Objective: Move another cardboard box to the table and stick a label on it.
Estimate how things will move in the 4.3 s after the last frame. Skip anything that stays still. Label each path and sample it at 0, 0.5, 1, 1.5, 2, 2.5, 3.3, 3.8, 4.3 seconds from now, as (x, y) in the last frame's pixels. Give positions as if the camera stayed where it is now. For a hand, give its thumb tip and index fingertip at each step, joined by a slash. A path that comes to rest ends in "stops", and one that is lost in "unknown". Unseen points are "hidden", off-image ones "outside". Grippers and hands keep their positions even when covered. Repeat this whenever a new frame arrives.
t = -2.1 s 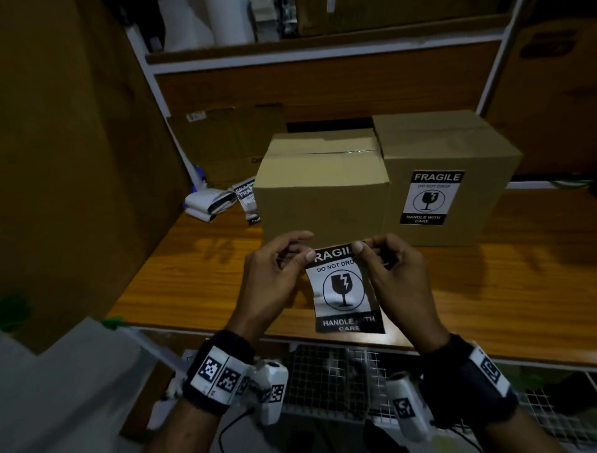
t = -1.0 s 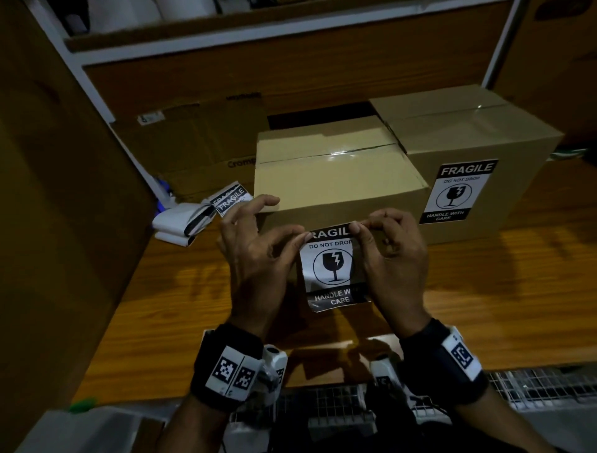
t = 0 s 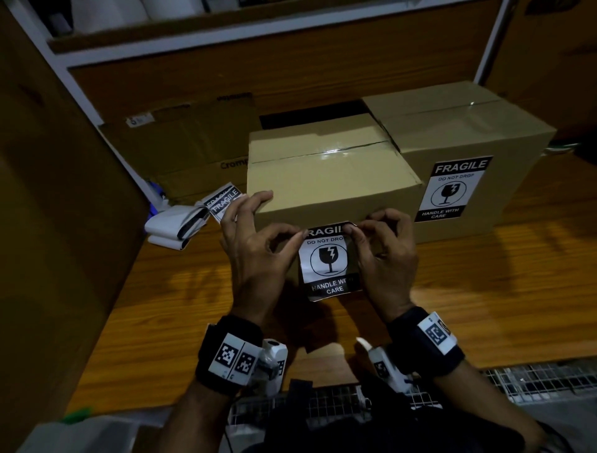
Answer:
fragile label sticker: (329, 260) (329, 254) (329, 250) (328, 247) (328, 246) (329, 240) (331, 236) (326, 228) (316, 227)
left hand: (305, 237)/(297, 235) (307, 231)/(299, 227) (306, 227)/(297, 224) (304, 224)/(296, 221) (303, 220)/(296, 220) (301, 215)/(285, 212) (291, 210)/(285, 184) (286, 208)/(284, 184) (279, 209)/(280, 185)
right hand: (352, 229)/(361, 229) (354, 221)/(363, 224) (351, 217)/(361, 217) (350, 213)/(359, 215) (348, 211)/(359, 215) (349, 205)/(374, 202) (321, 234)/(348, 239) (316, 257)/(335, 256) (341, 254)/(363, 259)

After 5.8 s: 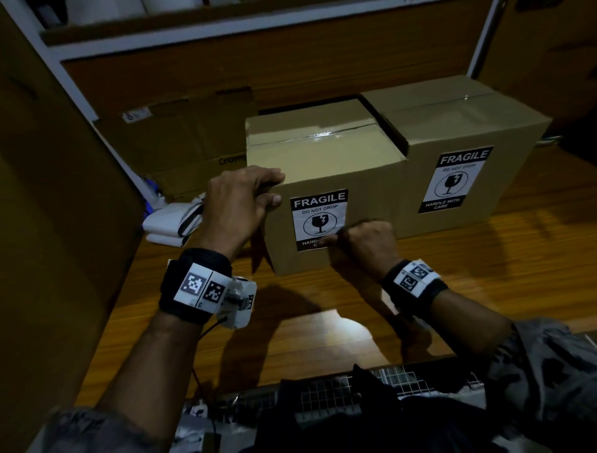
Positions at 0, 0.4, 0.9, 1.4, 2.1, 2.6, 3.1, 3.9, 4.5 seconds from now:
left hand: (278, 198)/(279, 172) (278, 198)/(279, 172) (280, 195)/(280, 170) (280, 194)/(280, 171) (301, 196)/(280, 180) (296, 195)/(283, 178) (294, 196)/(282, 178) (291, 194)/(280, 175) (289, 192)/(280, 175)
right hand: (331, 240)/(340, 245) (338, 202)/(369, 213) (360, 175)/(381, 191) (309, 202)/(314, 210) (349, 179)/(365, 157) (344, 204)/(364, 154) (333, 215)/(364, 157) (330, 229)/(370, 158) (345, 191)/(353, 176)

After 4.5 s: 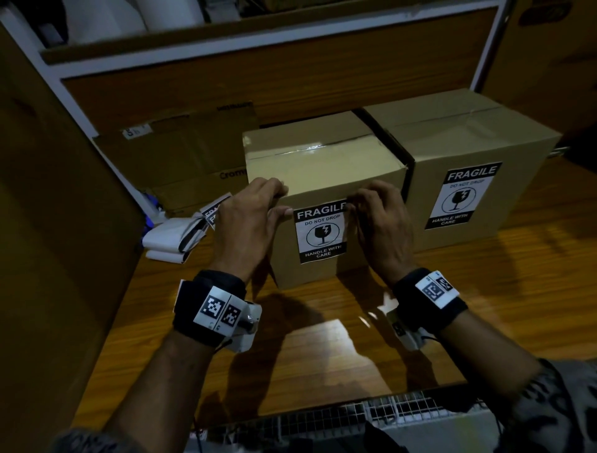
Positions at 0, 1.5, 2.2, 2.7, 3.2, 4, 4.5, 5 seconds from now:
fragile label sticker: (322, 232) (322, 232) (322, 232) (322, 232) (322, 232) (303, 250) (287, 250) (426, 83)
taped cardboard box: (323, 194) (323, 194) (323, 194) (323, 194) (323, 194) (309, 213) (297, 226) (429, 61)
left hand: (292, 211)/(282, 193) (291, 207)/(281, 190) (288, 206)/(278, 187) (286, 206)/(277, 187) (285, 204)/(278, 184) (256, 192)/(239, 180) (190, 159)/(205, 171) outside
right hand: (350, 209)/(358, 194) (341, 250)/(366, 263) (321, 254)/(344, 259) (307, 250)/(334, 258) (303, 258)/(325, 260) (379, 179)/(394, 166) (388, 125)/(380, 130) outside

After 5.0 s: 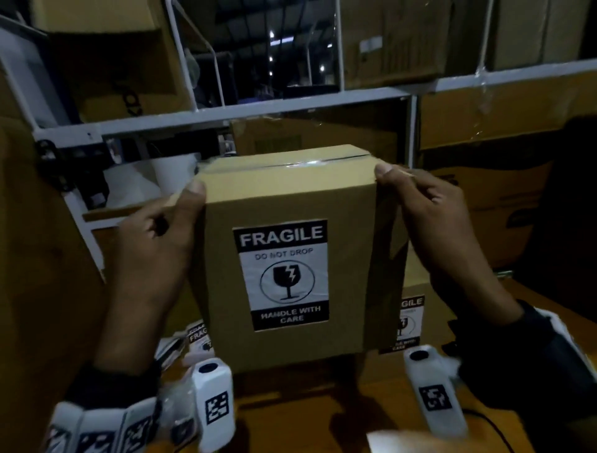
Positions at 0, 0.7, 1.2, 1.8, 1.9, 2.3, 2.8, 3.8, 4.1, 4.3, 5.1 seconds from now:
fragile label sticker: (285, 276) (408, 213) (407, 214) (401, 215) (401, 215) (405, 212) (403, 214) (404, 214) (404, 213) (411, 214) (411, 214)
taped cardboard box: (297, 257) (417, 211) (417, 212) (408, 213) (407, 212) (409, 212) (407, 213) (408, 210) (409, 210) (426, 212) (426, 212)
left hand: (196, 191)/(204, 203) (368, 159)/(349, 162) (373, 247)/(342, 187) (382, 254)/(355, 214) (381, 260)/(356, 216) (378, 232)/(385, 181) (380, 252)/(369, 200) (369, 277)/(356, 252) (366, 281)/(341, 253) (374, 305)/(350, 279) outside
right hand: (386, 164)/(373, 165) (488, 137)/(460, 145) (447, 225)/(469, 202) (416, 247)/(445, 242) (423, 240)/(445, 234) (421, 214)/(429, 174) (444, 238)/(451, 203) (464, 274)/(460, 249) (462, 287)/(472, 252) (496, 304)/(503, 271) outside

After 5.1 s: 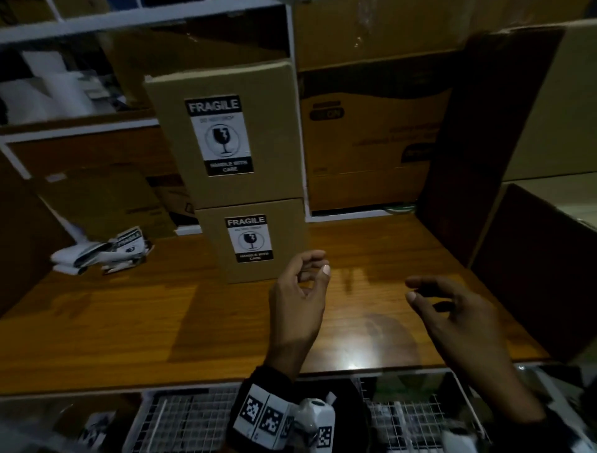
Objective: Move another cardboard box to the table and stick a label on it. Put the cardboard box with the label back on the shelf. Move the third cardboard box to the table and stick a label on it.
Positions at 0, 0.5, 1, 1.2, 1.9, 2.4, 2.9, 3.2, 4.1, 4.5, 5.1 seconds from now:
taped cardboard box: (546, 262) (546, 262) (546, 262) outside outside (489, 315) (269, 357) (152, 374) (121, 260) (109, 229) (105, 216)
left hand: (327, 267)/(326, 255) (478, 221)/(480, 205) outside outside (549, 280)/(531, 255) (446, 335)/(423, 301) (174, 428)/(93, 393) outside (60, 255)/(65, 234) (82, 253)/(94, 216) (92, 235)/(95, 204)
right hand: (410, 295)/(408, 284) (593, 248)/(593, 235) outside outside outside outside (362, 319)/(371, 275) (186, 340)/(210, 293) (101, 268)/(124, 228) (120, 241)/(131, 207) (131, 223)/(147, 200)

